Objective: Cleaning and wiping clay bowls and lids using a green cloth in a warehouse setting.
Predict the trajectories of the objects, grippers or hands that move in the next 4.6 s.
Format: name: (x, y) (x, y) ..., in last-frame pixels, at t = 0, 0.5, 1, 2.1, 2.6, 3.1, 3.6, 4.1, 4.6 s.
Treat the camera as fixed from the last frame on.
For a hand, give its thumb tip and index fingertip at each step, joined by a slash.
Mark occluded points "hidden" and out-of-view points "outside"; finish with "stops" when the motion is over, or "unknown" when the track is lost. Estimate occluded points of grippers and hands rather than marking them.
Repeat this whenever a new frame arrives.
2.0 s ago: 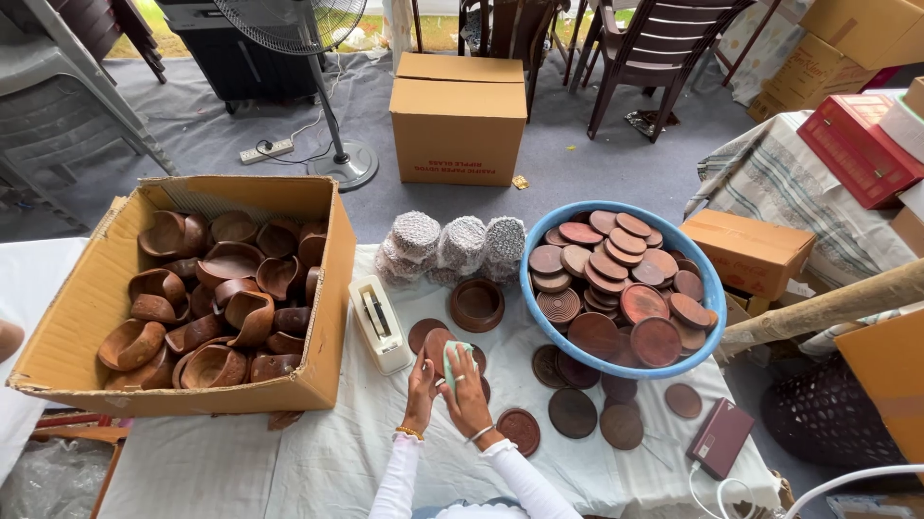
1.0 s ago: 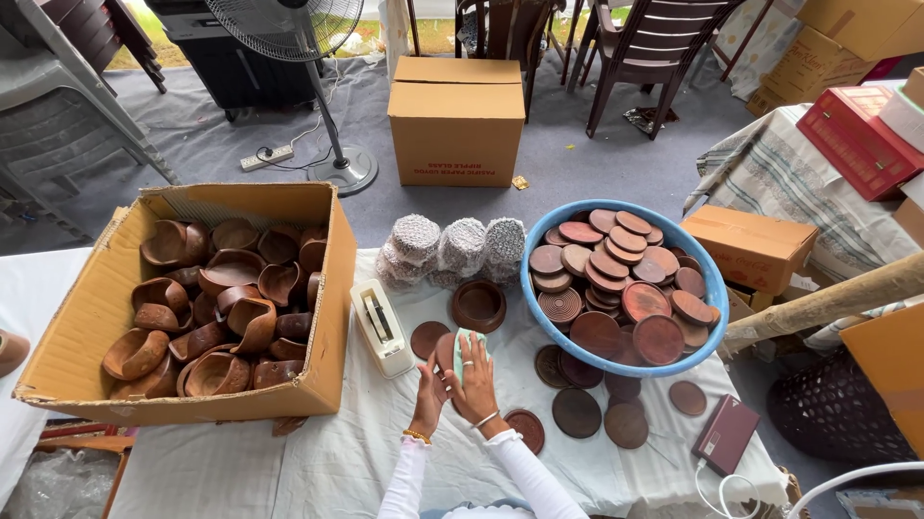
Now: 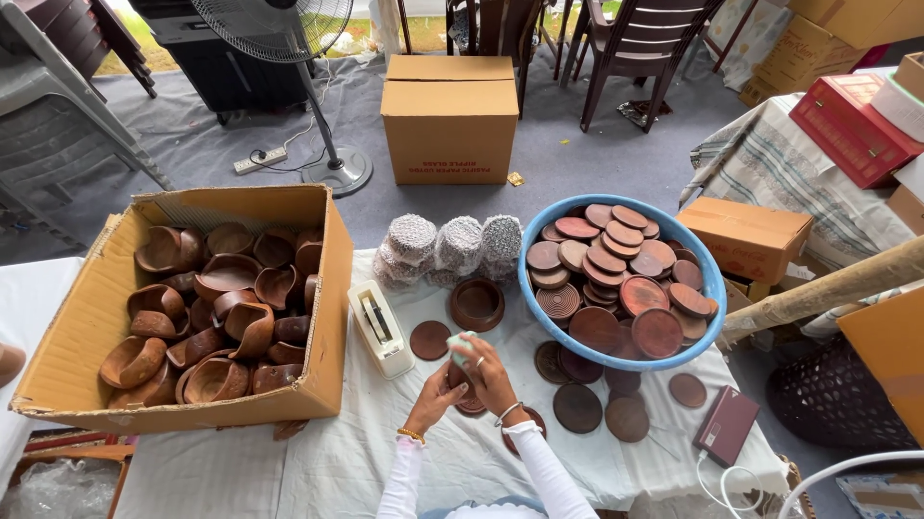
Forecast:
green cloth: (459, 347) (455, 354) (455, 353) (471, 365) (456, 345) (464, 348) (443, 349) (457, 353) (466, 360)
round brown clay lid: (456, 373) (453, 376) (451, 370) (445, 352) (439, 358) (451, 361) (445, 363) (438, 358) (452, 371)
left hand: (467, 384)/(466, 356) (461, 375)/(461, 366) (460, 369)/(458, 357) (436, 352)/(424, 337) (418, 348)/(452, 335) (427, 345)/(460, 338) (423, 342)/(459, 332) (417, 348)/(448, 337) (429, 357)/(461, 350)
right hand: (463, 367)/(450, 348) (466, 370)/(452, 352) (466, 369)/(455, 347) (470, 360)/(474, 335) (452, 365)/(446, 339) (463, 362)/(459, 339) (445, 372)/(438, 347) (458, 369)/(451, 346) (466, 374)/(463, 346)

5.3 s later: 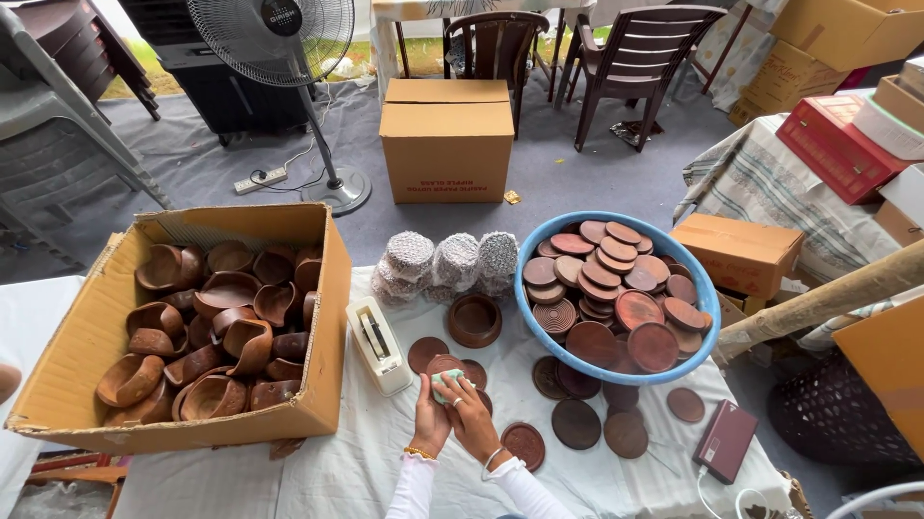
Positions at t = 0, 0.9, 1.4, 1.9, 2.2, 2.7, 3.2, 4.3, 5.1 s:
green cloth: (445, 383) (462, 372) (467, 371) (474, 366) (470, 371) (483, 380) (478, 379) (468, 375) (461, 384)
round brown clay lid: (443, 372) (463, 392) (462, 392) (464, 390) (462, 393) (464, 387) (459, 389) (463, 403) (445, 376)
left hand: (420, 375)/(448, 366) (439, 373)/(470, 363) (475, 403)/(470, 369) (476, 402)/(470, 368) (474, 404)/(470, 373) (479, 396)/(471, 371) (473, 391)/(466, 377) (451, 375)/(459, 378) (424, 369)/(431, 359)
right hand: (449, 403)/(441, 377) (474, 389)/(457, 365) (476, 382)/(462, 366) (468, 383)/(464, 366) (467, 386)/(460, 370) (480, 374)/(481, 355) (472, 382)/(470, 362) (469, 384)/(470, 358) (459, 394)/(474, 359)

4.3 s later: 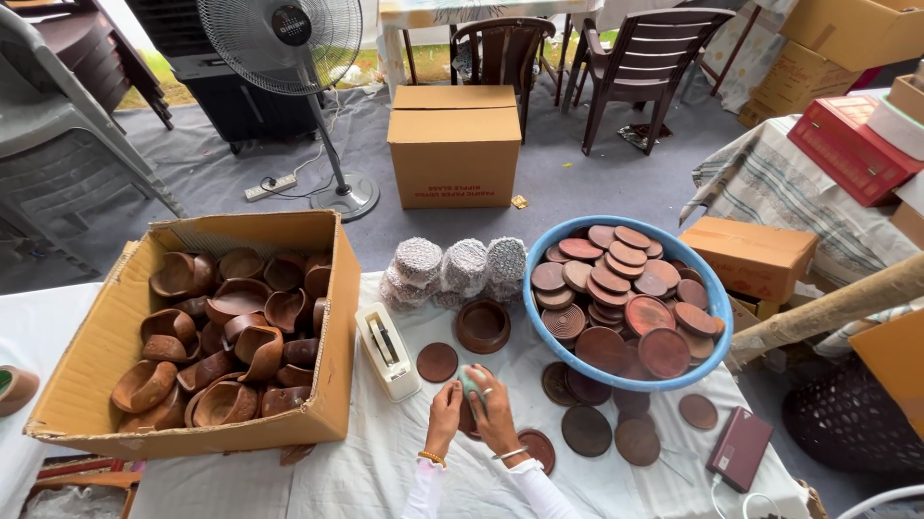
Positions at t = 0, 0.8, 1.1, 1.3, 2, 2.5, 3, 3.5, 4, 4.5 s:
round brown clay lid: (466, 408) (449, 381) (457, 406) (458, 397) (459, 398) (458, 379) (463, 414) (456, 375) (464, 398) (454, 388)
left hand: (455, 380)/(463, 383) (428, 374)/(435, 365) (447, 378)/(456, 371) (449, 378)/(457, 370) (449, 377)/(458, 369) (443, 376)/(442, 362) (464, 405)/(467, 392) (463, 382)/(460, 370) (459, 385)/(464, 379) (448, 376)/(454, 371)
right hand: (473, 390)/(473, 364) (462, 399)/(477, 365) (467, 397)/(456, 372) (469, 394)/(464, 365) (467, 394)/(464, 366) (470, 399)/(487, 368) (472, 404)/(462, 381) (471, 395)/(481, 365) (476, 385)/(475, 366) (475, 397)/(484, 367)

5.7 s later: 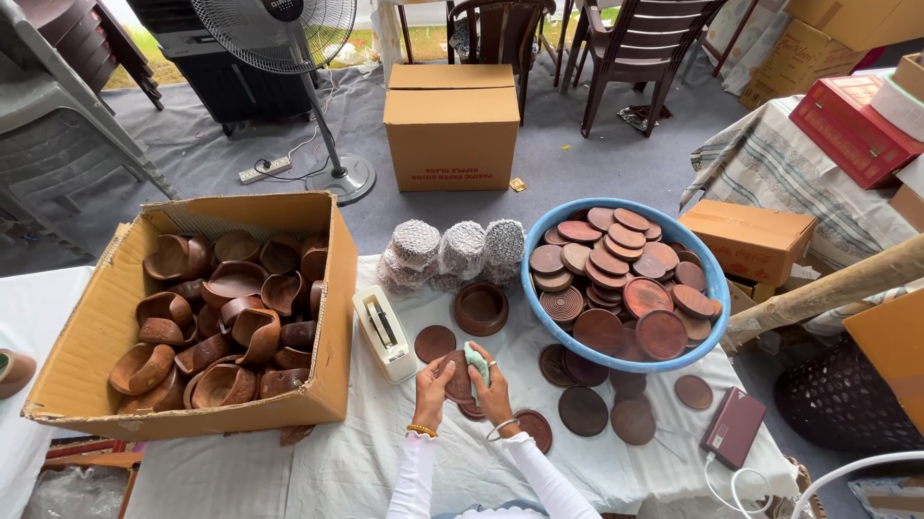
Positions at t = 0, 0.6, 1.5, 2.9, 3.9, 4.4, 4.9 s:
green cloth: (476, 365) (475, 361) (470, 362) (451, 366) stops
round brown clay lid: (458, 375) (458, 378) (450, 355) (461, 353) (456, 351) (463, 350) (448, 345)
left hand: (455, 364)/(459, 356) (461, 371)/(465, 366) (448, 355)/(449, 344) (435, 354)/(451, 350) (436, 356)/(450, 349) (442, 356)/(452, 346) (429, 351)/(440, 340)

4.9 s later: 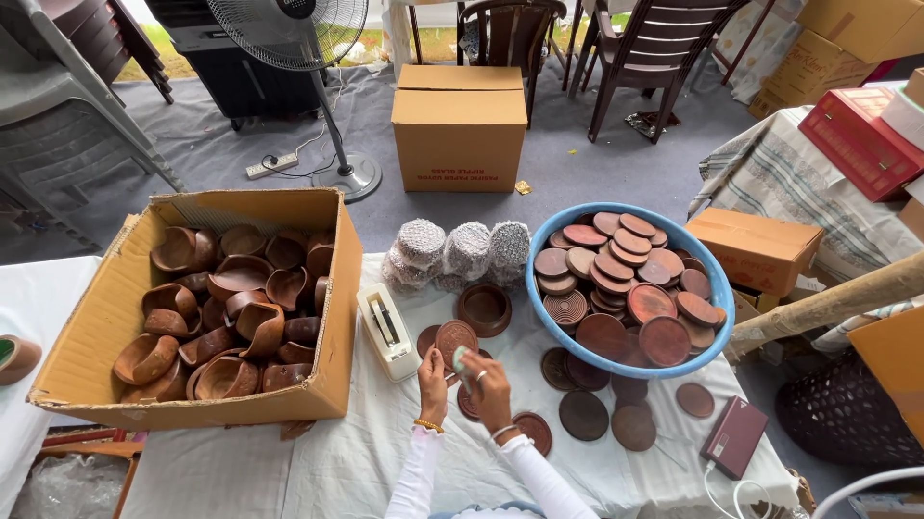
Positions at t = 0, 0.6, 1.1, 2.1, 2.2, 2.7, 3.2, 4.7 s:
green cloth: (461, 359) (469, 354) (457, 342) (466, 360) (470, 353) (482, 372) (480, 363) (480, 432)
round brown clay lid: (455, 343) (455, 350) (457, 367) (463, 377) (467, 371) (463, 360) (459, 367) (482, 310)
left hand: (436, 349)/(447, 338) (438, 350)/(449, 341) (456, 354)/(463, 353) (465, 378)/(465, 360) (466, 376)/(468, 356) (460, 362)/(457, 352) (463, 370)/(458, 353) (475, 317)/(466, 313)
right hand: (466, 368)/(465, 352) (473, 367)/(473, 342) (462, 363)/(455, 337) (466, 366)/(451, 349) (471, 354)/(463, 337) (486, 356)/(489, 345) (475, 355)/(472, 343) (477, 418)/(481, 418)

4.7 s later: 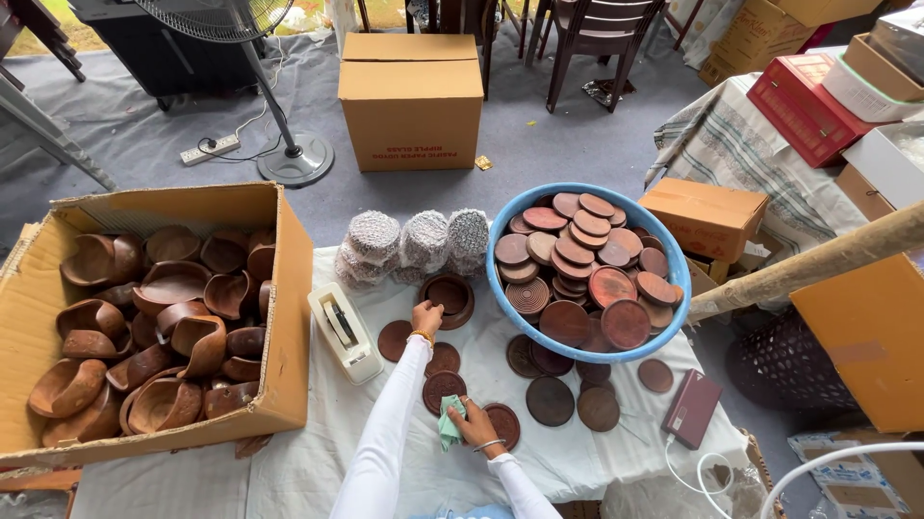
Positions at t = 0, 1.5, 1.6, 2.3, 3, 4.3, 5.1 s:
green cloth: (450, 420) (455, 412) (457, 413) (434, 344) (429, 341) (410, 326) (407, 341)
round brown clay lid: (396, 340) (412, 338) (414, 342) (440, 365) (430, 379) hidden hidden
left hand: (441, 304)/(432, 299) (425, 354)/(403, 312) (428, 356)/(399, 313) (429, 348)/(436, 335) (420, 356)/(428, 347) (399, 326)/(417, 321) (400, 331)/(418, 333)
right hand: (447, 407)/(451, 405) (452, 400)/(459, 395) (452, 399)/(459, 395) (432, 364)/(424, 340) (426, 360)/(414, 341) (412, 334)/(413, 314) (408, 345)/(420, 322)

